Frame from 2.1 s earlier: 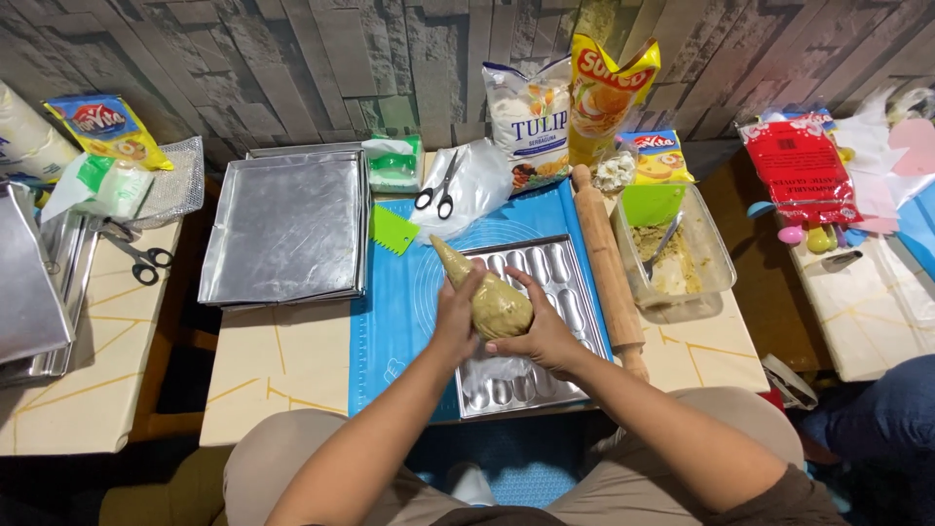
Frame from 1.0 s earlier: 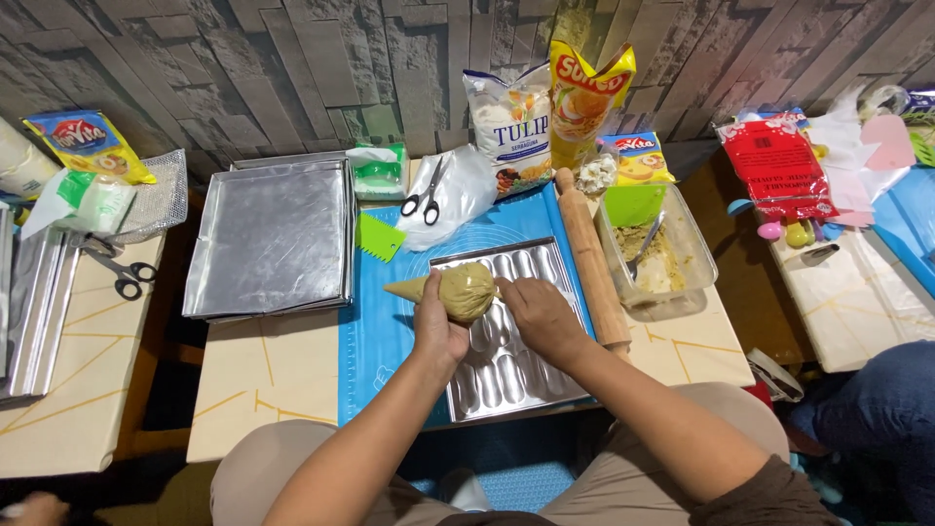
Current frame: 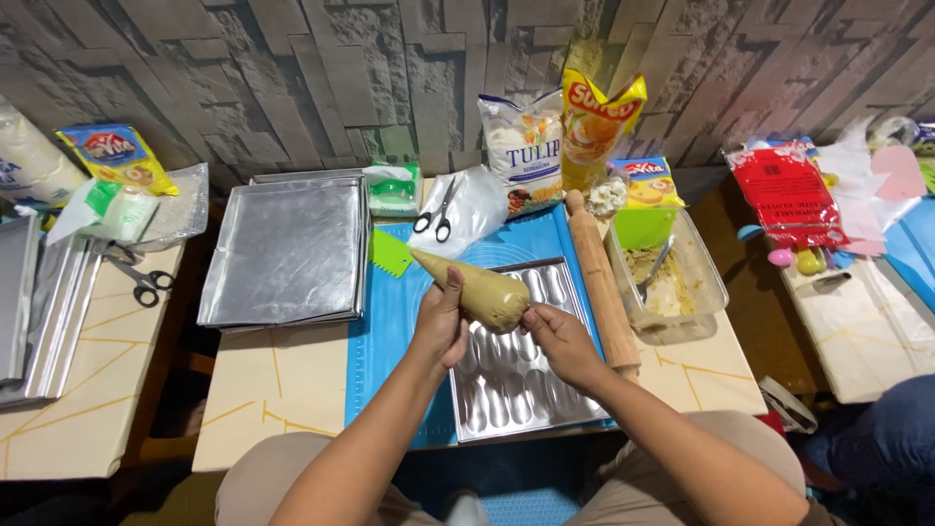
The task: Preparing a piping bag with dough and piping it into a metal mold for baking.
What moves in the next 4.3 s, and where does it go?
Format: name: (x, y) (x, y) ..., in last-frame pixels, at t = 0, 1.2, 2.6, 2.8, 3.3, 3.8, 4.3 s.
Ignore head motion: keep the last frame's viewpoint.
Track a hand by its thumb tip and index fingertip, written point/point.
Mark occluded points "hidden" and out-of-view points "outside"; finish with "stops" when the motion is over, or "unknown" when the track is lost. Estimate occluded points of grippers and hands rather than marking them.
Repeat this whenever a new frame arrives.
piping bag filled with dough: (484, 295) (518, 320) (482, 310) stops
left hand: (455, 265)/(464, 269) (516, 295)/(523, 303) (474, 289)/(487, 298) (473, 289)/(487, 298) (473, 296)/(490, 304) stops
right hand: (525, 308)/(521, 335) (513, 311)/(536, 337) (494, 290)/(495, 318) stops

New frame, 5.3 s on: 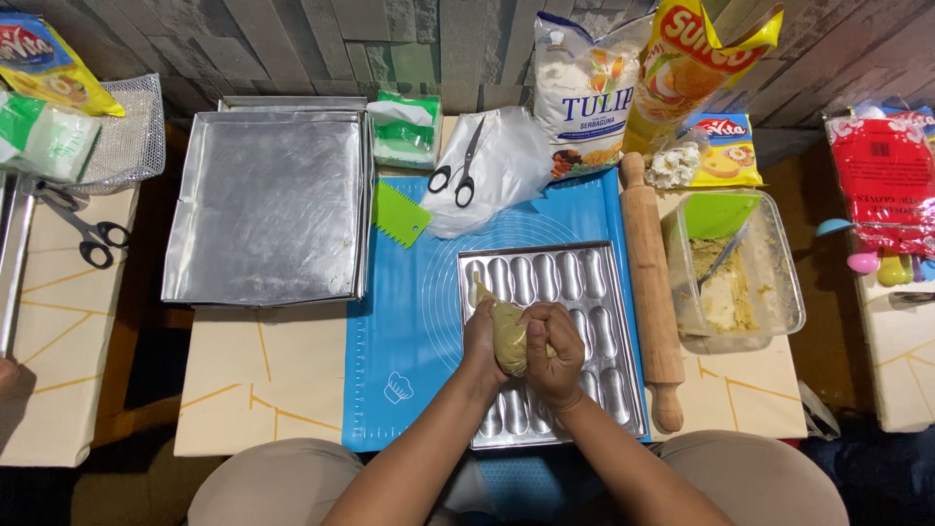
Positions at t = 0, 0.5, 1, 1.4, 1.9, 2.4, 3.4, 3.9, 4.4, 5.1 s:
piping bag filled with dough: (510, 333) (510, 335) (512, 337) (513, 339) (514, 341) (515, 342) (517, 345) (518, 343) (530, 331) (541, 314)
left hand: (491, 299)/(505, 307) (493, 301)/(508, 308) (494, 307)/(506, 310) (492, 318)/(504, 319) (492, 320)/(499, 321) (492, 322)/(493, 321) (487, 321)/(502, 318) (488, 315)/(503, 316) (493, 300)/(505, 306) (516, 291)/(521, 299)
right hand: (535, 318)/(531, 347) (536, 319)/(529, 346) (538, 321)/(531, 347) (540, 322)/(531, 348) (543, 323)/(530, 348) (544, 324)/(529, 345) (545, 323)/(538, 355) (547, 320)/(538, 352) (574, 297)/(553, 323) (578, 272)/(575, 299)

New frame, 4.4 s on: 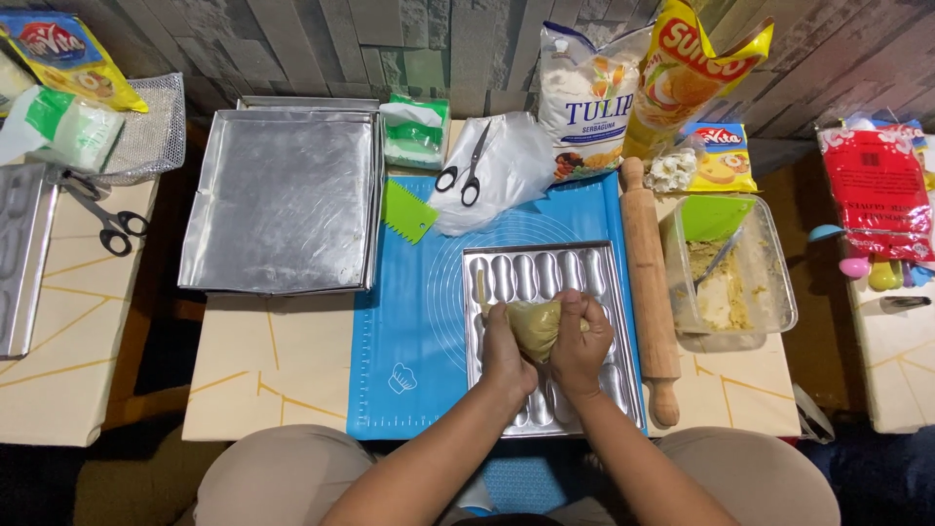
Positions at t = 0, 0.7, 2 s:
piping bag filled with dough: (533, 326) (544, 310) (542, 306)
left hand: (498, 296)/(508, 304) (520, 288)/(524, 297) (515, 291)/(521, 301)
right hand: (576, 291)/(556, 316) (580, 269)/(576, 296) (576, 269)/(577, 294)

